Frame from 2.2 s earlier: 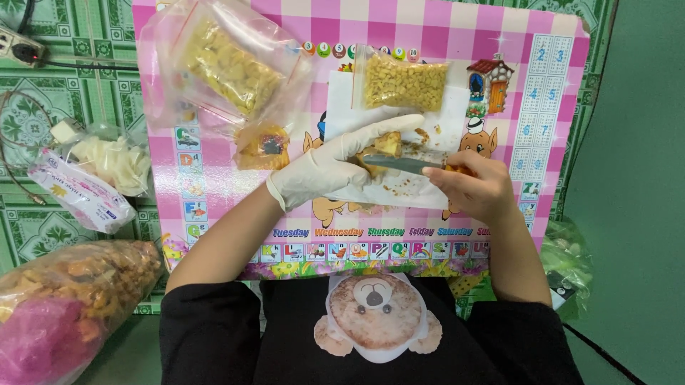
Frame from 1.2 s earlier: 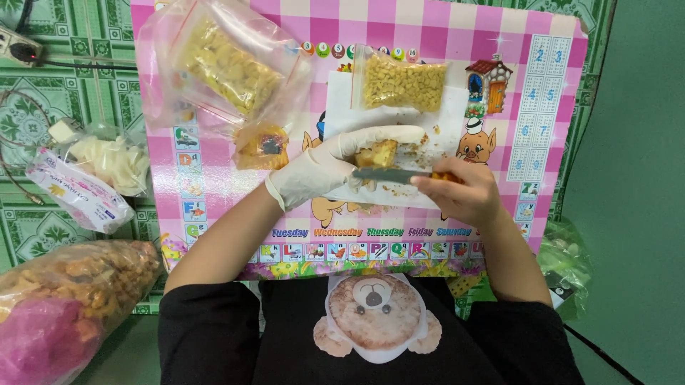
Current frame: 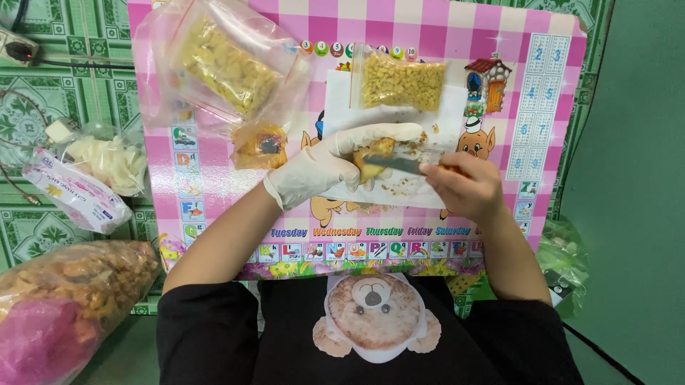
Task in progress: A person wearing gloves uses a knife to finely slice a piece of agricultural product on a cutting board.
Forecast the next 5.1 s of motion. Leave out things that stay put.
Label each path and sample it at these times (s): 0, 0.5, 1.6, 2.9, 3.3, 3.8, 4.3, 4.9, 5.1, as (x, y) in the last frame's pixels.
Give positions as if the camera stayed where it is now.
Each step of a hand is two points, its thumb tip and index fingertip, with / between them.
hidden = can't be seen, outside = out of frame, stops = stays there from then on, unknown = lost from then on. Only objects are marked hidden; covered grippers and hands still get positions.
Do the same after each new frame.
yellow-brown ginger root: (375, 157) (375, 159) (375, 150) (386, 150) stops
small knife with orange handle: (414, 167) (428, 159) (416, 169) (436, 146) (430, 147) (433, 149) (427, 151) (441, 145) (436, 150)
left hand: (304, 160)/(323, 124) (302, 161)/(322, 125) (356, 174)/(407, 110) (388, 183)/(404, 98) (389, 177)/(402, 100) (388, 177)/(399, 101) (399, 185)/(407, 118) (391, 187)/(410, 115) (396, 183)/(408, 112)
right hand: (429, 171)/(420, 169) (435, 163)/(431, 159) (428, 171)/(432, 174) (444, 149)/(448, 159) (443, 151)/(447, 158) (445, 154)/(449, 163) (439, 155)/(444, 163) (455, 152)/(455, 161) (448, 155)/(448, 164)

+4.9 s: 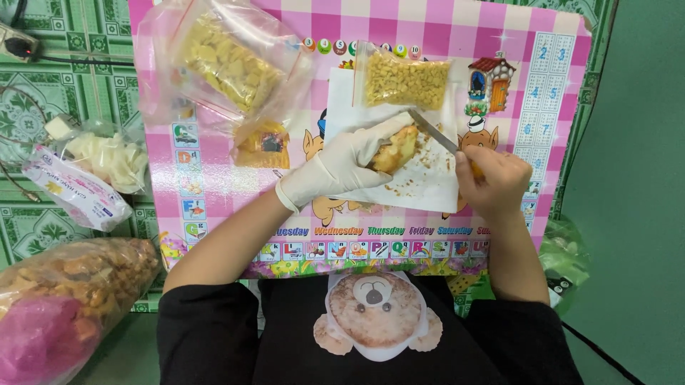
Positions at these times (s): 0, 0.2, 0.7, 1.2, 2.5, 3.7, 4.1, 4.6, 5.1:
small knife with orange handle: (447, 144) (441, 149) (429, 156) (430, 159) (419, 165) (421, 159) (419, 161) (418, 160) (422, 155)
left hand: (397, 185)/(418, 114) (402, 181)/(416, 111) (404, 181)/(416, 122) (407, 183)/(418, 132) (396, 172)/(405, 112) (402, 172)/(406, 113) stops
right hand: (461, 152)/(460, 160) (454, 154)/(454, 164) (444, 162)/(447, 168) (445, 162)/(447, 170) (429, 169)/(434, 175) (434, 167)/(437, 174) (428, 169)/(433, 177) (430, 167)/(433, 174) (434, 163)/(438, 170)

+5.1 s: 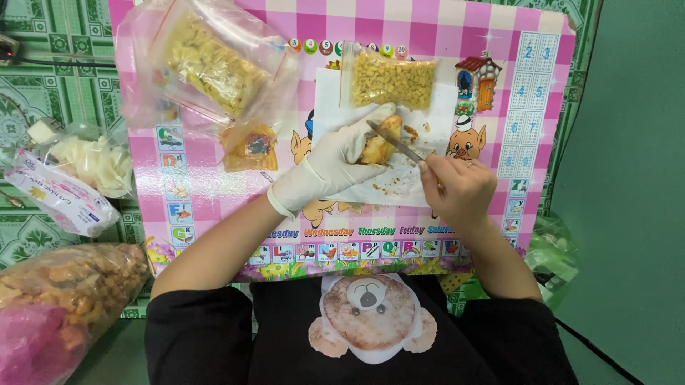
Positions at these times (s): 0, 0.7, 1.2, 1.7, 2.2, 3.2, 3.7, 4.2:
left hand: (394, 172)/(397, 112) (395, 170)/(394, 116) (392, 170)/(395, 109) stops

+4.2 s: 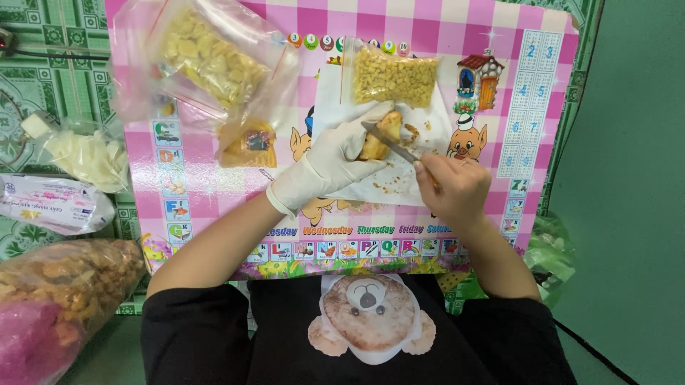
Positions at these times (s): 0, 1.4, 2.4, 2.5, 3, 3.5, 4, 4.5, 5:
left hand: (394, 164)/(394, 102) (393, 164)/(394, 102) (395, 159)/(394, 91) (394, 160)/(395, 92) (391, 163)/(391, 94) (389, 160)/(389, 89) (388, 164)/(394, 93) (386, 167)/(393, 100) (390, 167)/(396, 102)

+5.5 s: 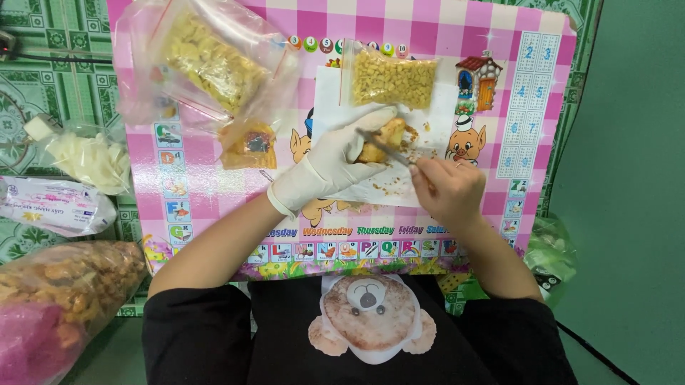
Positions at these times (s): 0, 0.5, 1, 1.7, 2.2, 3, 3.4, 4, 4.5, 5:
small knife with orange handle: (401, 159) (394, 167) (406, 154) (408, 156) (413, 150) (412, 154) (408, 156) (411, 153) (407, 158) (412, 156)
left hand: (386, 169)/(394, 106) (387, 166)/(389, 109) (378, 170)/(379, 127) (375, 176)/(369, 147) (389, 179)/(402, 98) (391, 178)/(401, 123) (387, 177)/(396, 120) (392, 176)/(400, 113) (387, 174)/(395, 107) (386, 177)/(394, 103)
right hand: (412, 167)/(417, 172) (403, 172)/(408, 176) (417, 162)/(420, 165) (416, 162)/(420, 168) (425, 157)/(426, 163) (426, 160)/(425, 165) stops

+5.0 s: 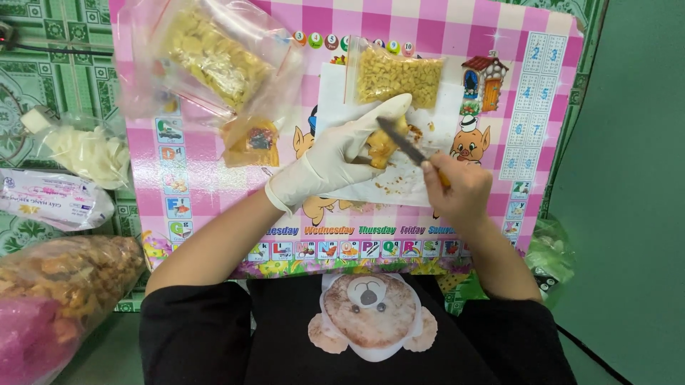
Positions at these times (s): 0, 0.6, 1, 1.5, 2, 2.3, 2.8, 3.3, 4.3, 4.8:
small knife with orange handle: (416, 156) (413, 159) (407, 164) (409, 158) (414, 155) (411, 157) (401, 166) (404, 162) (401, 169) (412, 156)
left hand: (390, 178)/(400, 103) (393, 179)/(402, 102) (387, 176)/(400, 115) (381, 178)/(392, 150) (379, 177)/(387, 157) (378, 178)/(391, 144) (376, 178)/(398, 116) (387, 177)/(403, 117) (382, 172)/(398, 109) (383, 166)/(402, 100)
right hand: (426, 163)/(426, 170) (424, 166)/(425, 171) (417, 169)/(420, 174) (421, 167)/(423, 170) (423, 162)/(426, 166) (423, 163)/(426, 169) (412, 174)/(415, 178) (415, 171)/(418, 176) (410, 177)/(415, 179) (424, 164)/(427, 172)

